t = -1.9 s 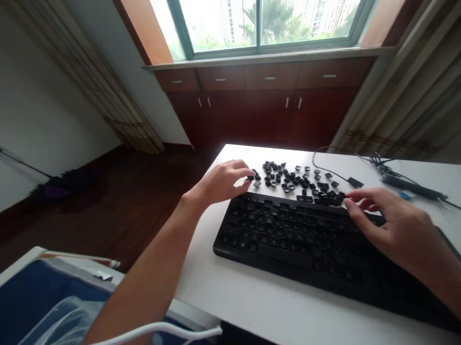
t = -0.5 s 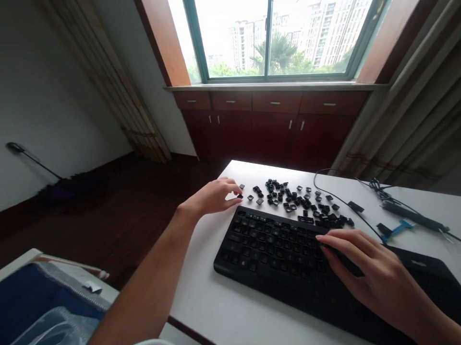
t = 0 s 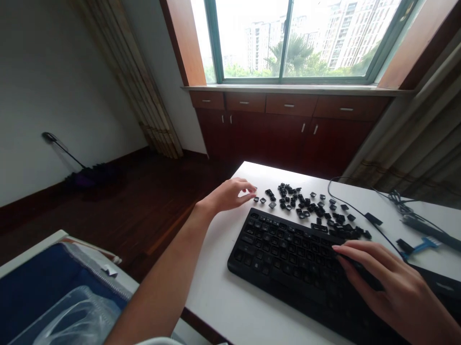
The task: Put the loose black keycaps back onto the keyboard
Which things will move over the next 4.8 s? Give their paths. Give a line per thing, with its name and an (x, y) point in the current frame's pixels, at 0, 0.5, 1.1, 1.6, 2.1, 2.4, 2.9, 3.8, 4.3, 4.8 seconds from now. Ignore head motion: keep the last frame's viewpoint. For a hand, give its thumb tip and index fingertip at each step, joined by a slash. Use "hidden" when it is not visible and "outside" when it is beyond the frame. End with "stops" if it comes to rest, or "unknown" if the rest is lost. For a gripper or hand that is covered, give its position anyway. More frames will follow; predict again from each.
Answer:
small black keycap: hidden hidden (267, 190) (269, 190) (270, 189) (271, 187) (271, 180) (317, 216) (322, 220) (321, 219)
left hand: (256, 197)/(258, 193) (261, 195)/(264, 192) (263, 203)/(262, 199) (261, 200)/(260, 199) (261, 198)/(259, 199) (264, 198)/(265, 196) (267, 193)/(268, 183) (314, 232)/(313, 222) (310, 230)/(308, 219) (309, 230)/(307, 219)
right hand: (350, 271)/(338, 251) (278, 194)/(279, 194) (265, 195)/(269, 189) (266, 195)/(268, 189) (266, 195)/(268, 188) (267, 192)/(269, 186) (267, 181)/(272, 178) (319, 223)/(319, 212) (324, 229)/(322, 219) (323, 229)/(324, 218)

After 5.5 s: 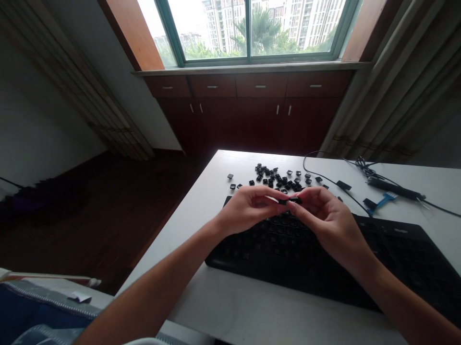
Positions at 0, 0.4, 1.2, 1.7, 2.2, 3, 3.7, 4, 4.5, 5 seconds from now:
small black keycap: (282, 201) (256, 173) (276, 199) (262, 210) hidden hidden hidden hidden hidden hidden
small black keycap: (295, 200) (292, 198) (286, 209) (285, 208) (296, 218) (294, 232) (292, 233) (292, 230) (252, 227) (250, 228)
left hand: (286, 211)/(290, 199) (257, 179)/(256, 169) (281, 206)/(277, 196) (263, 219)/(265, 208) (263, 268)/(258, 237) (264, 264)/(259, 234) (266, 258)/(259, 228) (263, 262)/(257, 233) (259, 266)/(254, 236) (257, 270)/(253, 237)
right hand: (291, 207)/(297, 199) (295, 202)/(296, 195) (285, 217)/(281, 203) (290, 215)/(285, 204) (304, 227)/(296, 215) (301, 241)/(294, 229) (301, 242)/(293, 230) (297, 241)/(294, 229) (258, 233)/(252, 228) (259, 233)/(251, 227)

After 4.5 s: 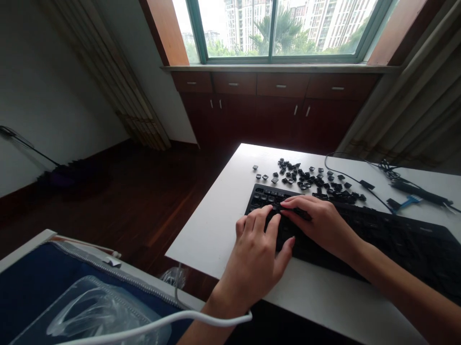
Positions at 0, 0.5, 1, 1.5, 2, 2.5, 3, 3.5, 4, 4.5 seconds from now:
left hand: (291, 240)/(284, 216) (289, 242)/(284, 217) (277, 182)/(283, 178) (280, 193)/(286, 185) (281, 204)/(286, 186) (281, 196)/(287, 184) (251, 164)/(258, 163) (256, 166)/(260, 164) (301, 176)/(303, 173) (326, 218)/(324, 198)
right hand: (288, 213)/(282, 209) (289, 214)/(281, 209) (288, 213)/(283, 214) (288, 215)/(281, 215) (290, 218)/(279, 212) (293, 180)/(291, 185) (264, 172)/(266, 177) (275, 177)/(274, 179) (321, 196)/(314, 191) (336, 184)/(312, 187)

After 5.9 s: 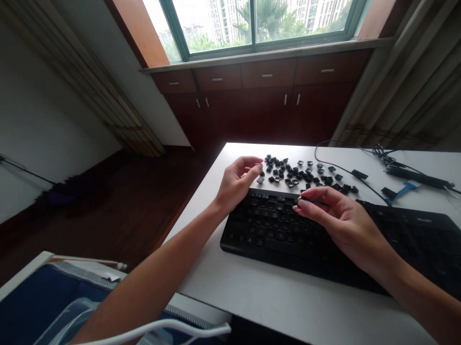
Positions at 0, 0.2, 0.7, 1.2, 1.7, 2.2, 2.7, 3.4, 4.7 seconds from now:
small black keycap: (300, 200) (297, 197) (293, 199) (293, 205) (287, 215) (258, 243) stops
left hand: (262, 166)/(263, 161) (262, 166)/(262, 161) (289, 208)/(294, 195) (288, 212)/(292, 201) (273, 177)/(276, 177) (273, 174)/(270, 178) stops
right hand: (303, 206)/(301, 196) (303, 209)/(298, 194) (303, 207)/(296, 193) (296, 218)/(293, 201) (296, 225)/(289, 215) (268, 250)/(257, 250) (269, 255)/(256, 251) (269, 253)/(255, 247) (268, 254)/(260, 251)

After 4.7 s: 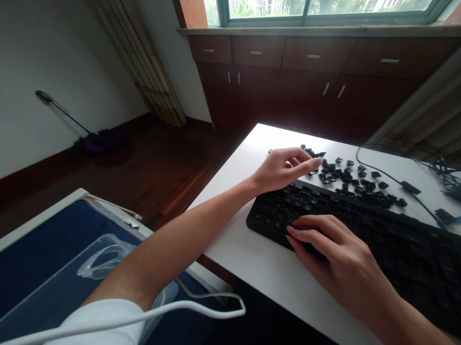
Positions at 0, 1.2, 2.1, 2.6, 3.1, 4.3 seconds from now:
left hand: (325, 163)/(315, 170) (267, 120)/(268, 134) (276, 155)/(277, 155) (276, 156)/(278, 156) (276, 156)/(277, 157) (284, 157)/(280, 157)
right hand: (299, 242)/(292, 237) (263, 183)/(264, 186) (333, 169)/(331, 172) (301, 237)/(298, 230) (293, 233)/(305, 234) unknown

